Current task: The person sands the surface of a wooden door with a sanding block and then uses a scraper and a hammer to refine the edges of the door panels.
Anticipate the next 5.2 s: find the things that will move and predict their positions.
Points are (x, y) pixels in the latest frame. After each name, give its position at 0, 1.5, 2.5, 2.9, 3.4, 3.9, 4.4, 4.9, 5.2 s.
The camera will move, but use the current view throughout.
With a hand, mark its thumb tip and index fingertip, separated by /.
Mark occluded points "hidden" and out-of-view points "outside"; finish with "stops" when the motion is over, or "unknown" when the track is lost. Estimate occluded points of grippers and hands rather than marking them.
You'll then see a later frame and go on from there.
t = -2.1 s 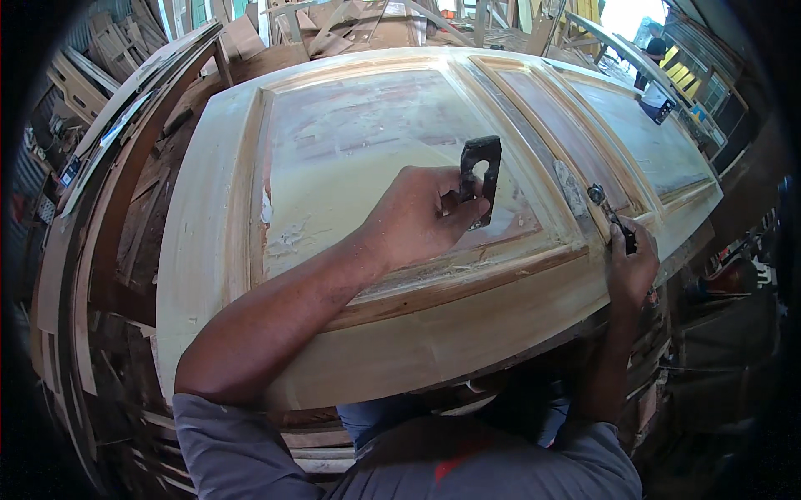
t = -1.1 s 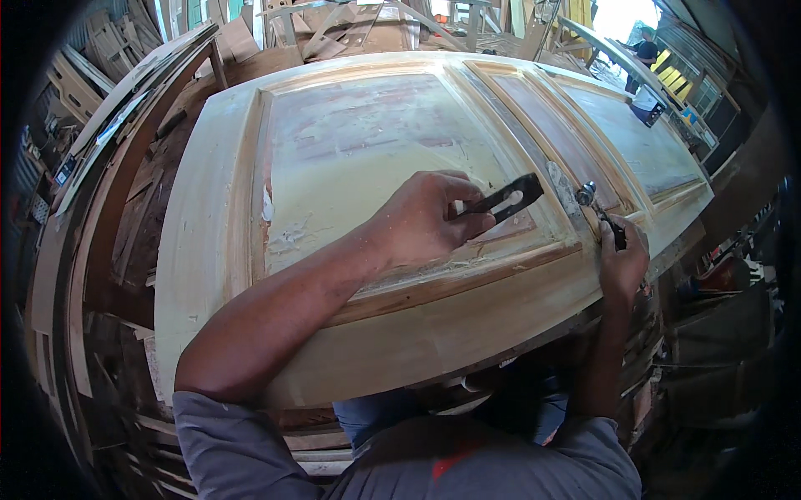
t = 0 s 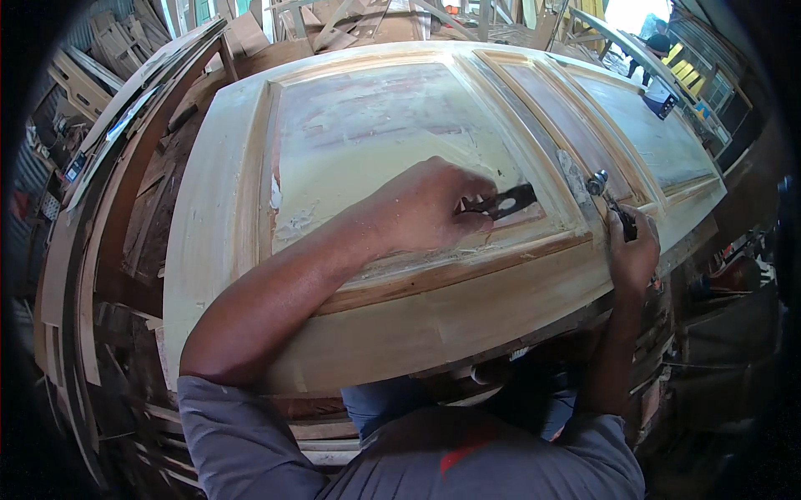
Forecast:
black slotted metal scraper blade: (498, 205) (525, 229) (528, 223) (525, 223) (528, 217) (530, 229) (523, 217) (503, 172) (469, 184)
ball-peen hammer with wooden handle: (616, 209) (602, 290) (585, 296) (598, 293) (596, 291) (605, 292) (601, 290) (601, 286) (598, 284)
left hand: (486, 223)/(490, 201) (509, 239)/(508, 227) (506, 232)/(508, 222) (506, 231)/(515, 217) (510, 229)/(516, 214) (510, 236)/(514, 223) (506, 231)/(505, 213) (511, 186)/(512, 176) (502, 154)/(506, 168)
right hand: (618, 215)/(626, 208) (606, 281)/(600, 252) (581, 289)/(580, 258) (602, 277)/(595, 259) (598, 280)/(594, 252) (606, 278)/(604, 248) (600, 275)/(599, 239) (604, 267)/(604, 238) (599, 267)/(600, 239)

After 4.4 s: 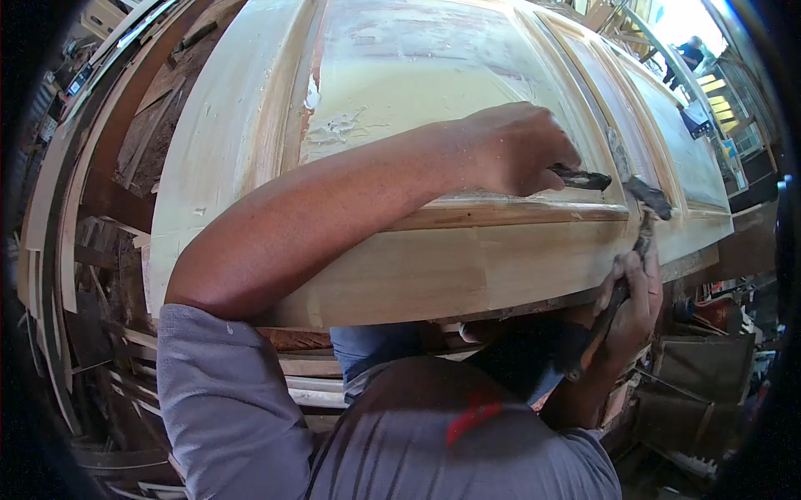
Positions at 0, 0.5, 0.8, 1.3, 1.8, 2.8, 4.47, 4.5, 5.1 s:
black slotted metal scraper blade: (576, 179) (571, 127) (536, 129) (534, 124) (554, 137) (588, 193) stops
ball-peen hammer with wooden handle: (630, 272) (626, 270) (624, 266) (620, 269) (620, 270) (614, 264) (620, 279) stops
left hand: (557, 187)/(557, 170) (578, 143)/(576, 134) (578, 110)/(573, 125) (542, 159)/(540, 146) (541, 162)/(545, 147) (571, 196)/(585, 173) (565, 195)/(576, 176) (564, 195)/(575, 176) (570, 188)/(573, 177)
right hand: (634, 257)/(636, 223) (634, 252)/(637, 224) (631, 249)/(634, 223) (627, 252)/(634, 222) (625, 254)/(635, 222) (617, 253)/(634, 222) (628, 273)/(627, 243) (626, 274)/(626, 242) (625, 275)/(634, 236)

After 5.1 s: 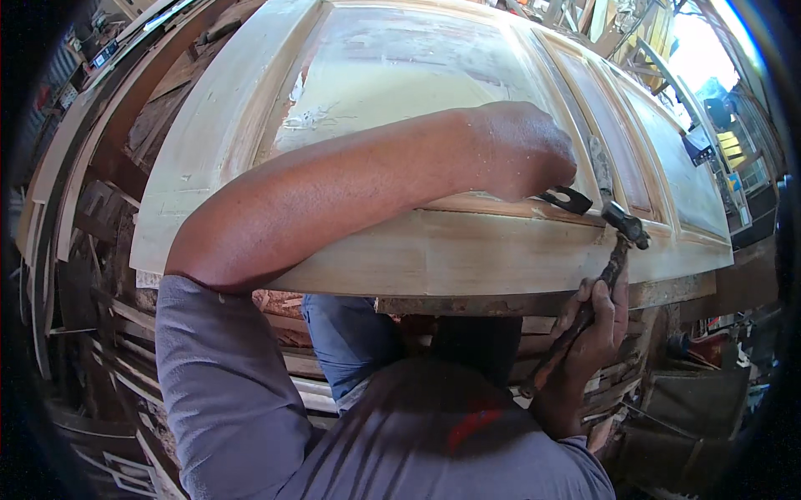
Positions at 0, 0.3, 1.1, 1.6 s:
right hand: (599, 284)/(613, 245) (605, 283)/(616, 249) (606, 284)/(620, 254) (601, 282)/(599, 258)

